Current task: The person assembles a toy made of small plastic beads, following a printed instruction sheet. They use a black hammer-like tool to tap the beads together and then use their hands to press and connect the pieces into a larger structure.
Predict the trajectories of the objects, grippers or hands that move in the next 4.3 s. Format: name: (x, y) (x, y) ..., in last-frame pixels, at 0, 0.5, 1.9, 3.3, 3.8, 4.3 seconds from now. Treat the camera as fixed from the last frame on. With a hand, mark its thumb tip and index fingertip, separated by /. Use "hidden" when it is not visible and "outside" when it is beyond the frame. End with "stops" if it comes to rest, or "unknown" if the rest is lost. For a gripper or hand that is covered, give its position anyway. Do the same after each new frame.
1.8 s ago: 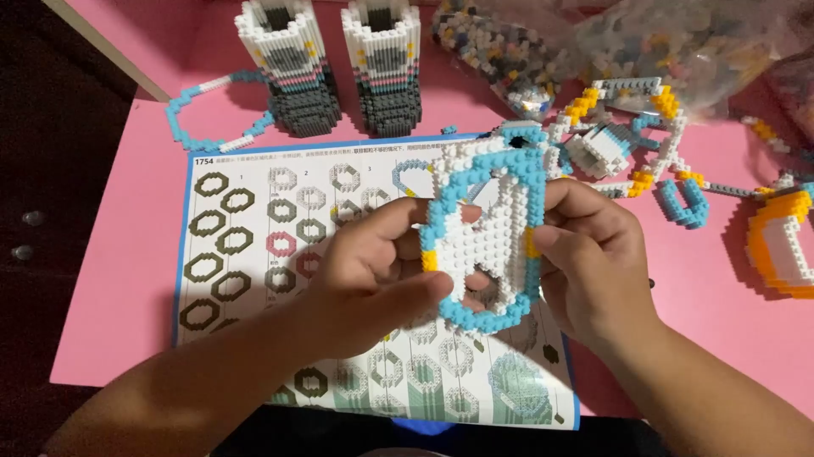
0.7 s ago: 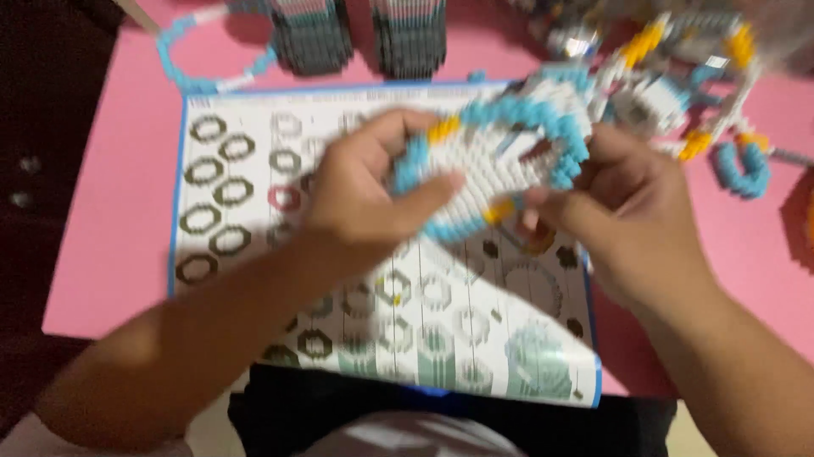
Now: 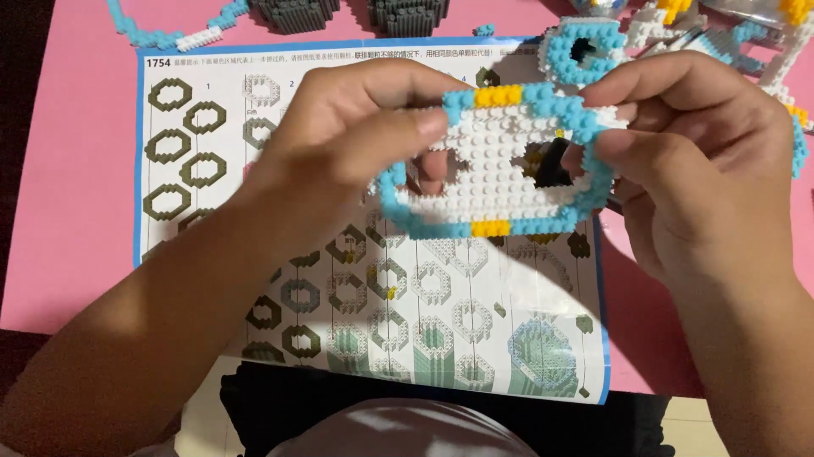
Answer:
white oval bead plate with blue and yellow rim: (493, 161) (509, 150) (428, 199) (438, 196) stops
small black hammer: (613, 203) (613, 203) (635, 180) (526, 182) (532, 170) (548, 168)
left hand: (439, 126)/(470, 131) (414, 88)/(457, 98) (411, 263)/(425, 155) (391, 288)/(431, 138) (389, 274)/(428, 143) (394, 272)/(427, 147)
right hand: (606, 137)/(591, 99) (631, 130)/(614, 92) (637, 194)/(641, 206) (523, 194)/(527, 177) (536, 174)/(540, 156) (548, 176)/(559, 162)

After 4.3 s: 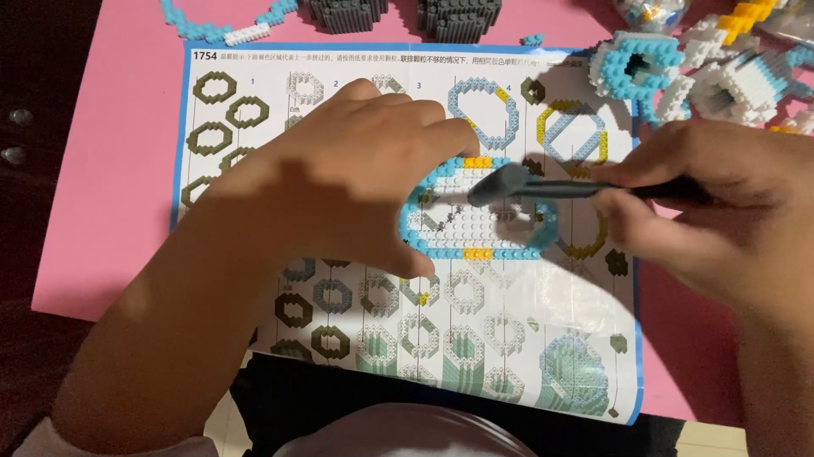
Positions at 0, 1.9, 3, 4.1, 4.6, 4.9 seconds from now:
white oval bead plate with blue and yellow rim: (478, 209) (464, 66) (565, 146) (539, 238) stops
small black hammer: (595, 189) (665, 228) stops
left hand: (429, 284)/(468, 160) (393, 141)/(454, 20) outside (518, 254)/(538, 160) (511, 198)/(527, 147) (496, 154)/(514, 124)
right hand: (595, 197)/(607, 184) (627, 243)/(705, 236) (667, 110)/(635, 117) (589, 190)/(592, 197) (660, 198)/(661, 171) unknown

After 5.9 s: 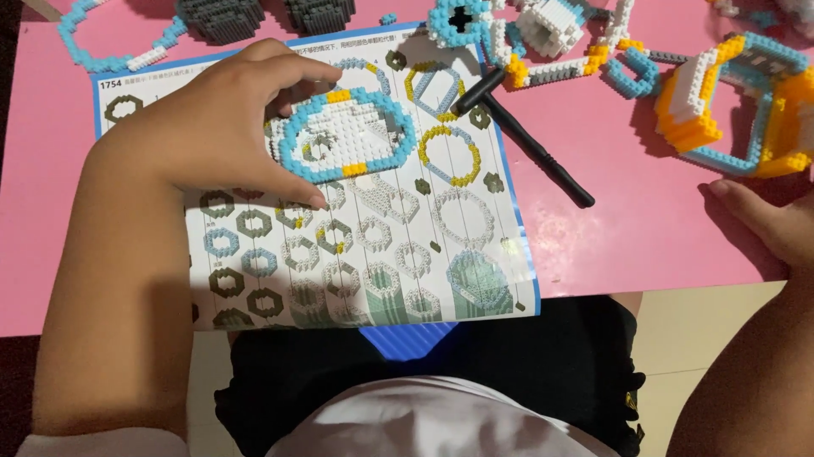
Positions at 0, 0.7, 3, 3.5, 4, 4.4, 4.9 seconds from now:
white oval bead plate with blue and yellow rim: (345, 135) (345, 136) (390, 176) (373, 174) (365, 144) (366, 153) (366, 153)
thin blue and white bead ring: (123, 28) (123, 28) (113, 23) (162, 50) (252, 59) (374, 71) (409, 119)
orange, white and blue bead shell: (744, 104) (753, 117) (673, 123) stops
left hand: (316, 207)/(339, 81) (315, 202)/(342, 91) (139, 73)/outside (133, 89)/(98, 72) (76, 63)/(54, 58) (368, 167)/outside (402, 210)/(331, 6)
right hand: (711, 185)/(722, 178) (741, 190)/outside unknown

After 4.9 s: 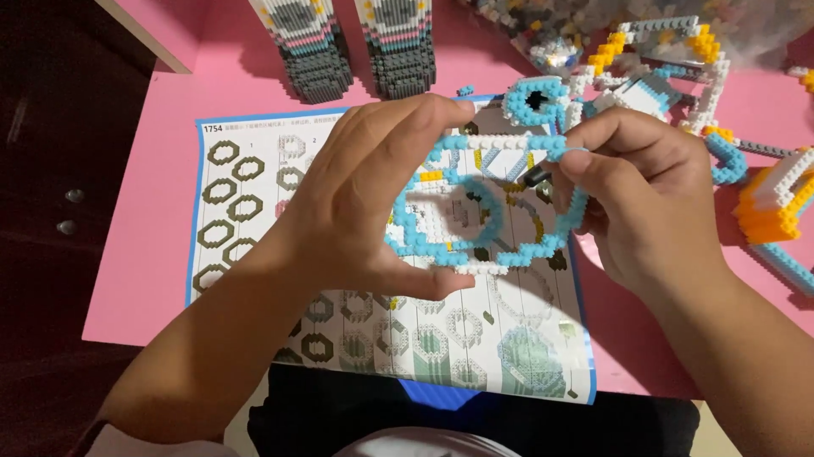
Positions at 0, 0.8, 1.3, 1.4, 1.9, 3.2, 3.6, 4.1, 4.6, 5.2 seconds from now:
thin blue and white bead ring: (490, 203) (467, 156) (453, 137) (453, 135) (472, 141) (449, 174) (440, 200) (430, 205) stops
left hand: (472, 288)/(440, 115) (414, 127)/(418, 107) (423, 138)/(412, 96) (436, 154)/(416, 102) (416, 133)/(418, 108) (383, 175)/(366, 174) (385, 210)/(393, 163) (396, 249)/(387, 156) (399, 281)/(426, 138) (403, 290)/(406, 138)
right hand: (567, 151)/(557, 168) (613, 122)/(547, 125) (532, 149)/(536, 167) (548, 139)/(549, 156) (554, 123)/(565, 113) (503, 225)/(509, 150) (488, 252)/(479, 151) (482, 260)/(485, 163) (480, 260)/(482, 162) (485, 275)/(481, 155)

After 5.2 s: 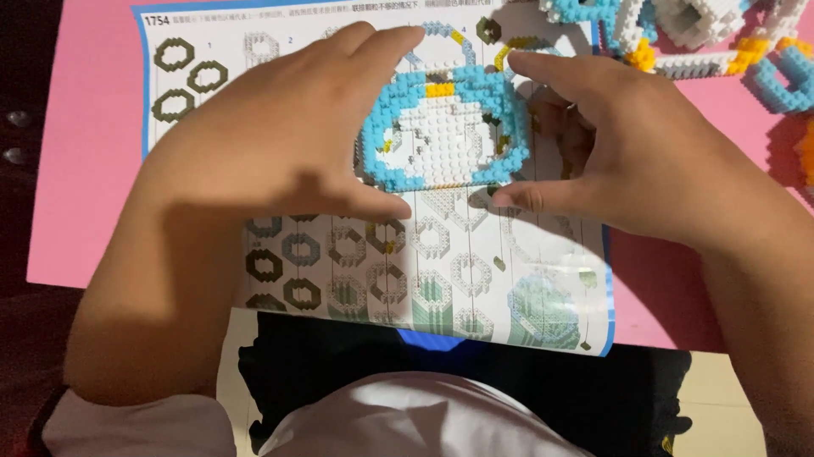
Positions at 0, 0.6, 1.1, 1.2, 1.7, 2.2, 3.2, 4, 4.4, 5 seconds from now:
left hand: (404, 230)/(413, 31) (385, 214)/(403, 45) (388, 228)/(403, 55) (387, 228)/(398, 60) (383, 214)/(398, 61) (414, 235)/(425, 13) (422, 201)/(417, 59) (391, 202)/(413, 46) (418, 203)/(425, 51) (413, 194)/(433, 73)
right hand: (503, 213)/(509, 59) (515, 201)/(515, 64) (519, 157)/(519, 71) (520, 149)/(514, 70) (535, 115)/(520, 56) (536, 122)/(538, 71) (494, 190)/(493, 115) (491, 192)/(487, 104) (504, 200)/(502, 50) (505, 214)/(502, 63)

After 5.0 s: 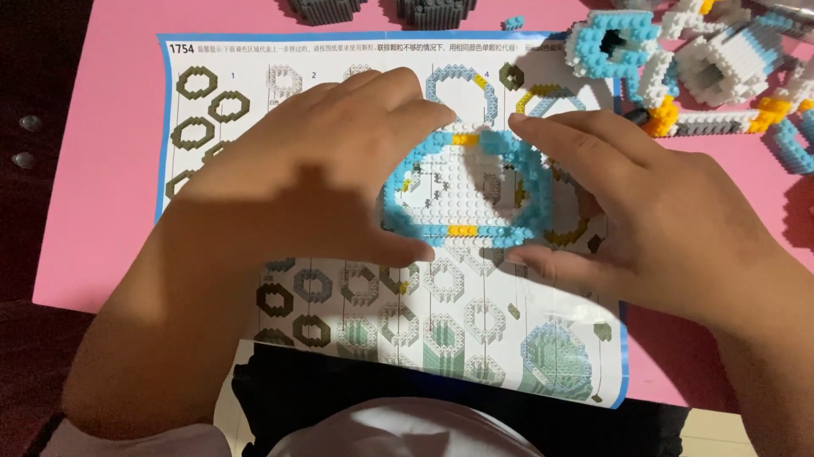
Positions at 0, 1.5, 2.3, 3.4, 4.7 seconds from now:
left hand: (438, 269)/(454, 123) (415, 259)/(442, 126) (419, 232)/(445, 128) (422, 218)/(439, 123) (432, 179)/(443, 96)
right hand: (519, 265)/(523, 120) (512, 267)/(507, 131) (508, 264)/(511, 136) (517, 274)/(517, 141) (526, 266)/(521, 106)

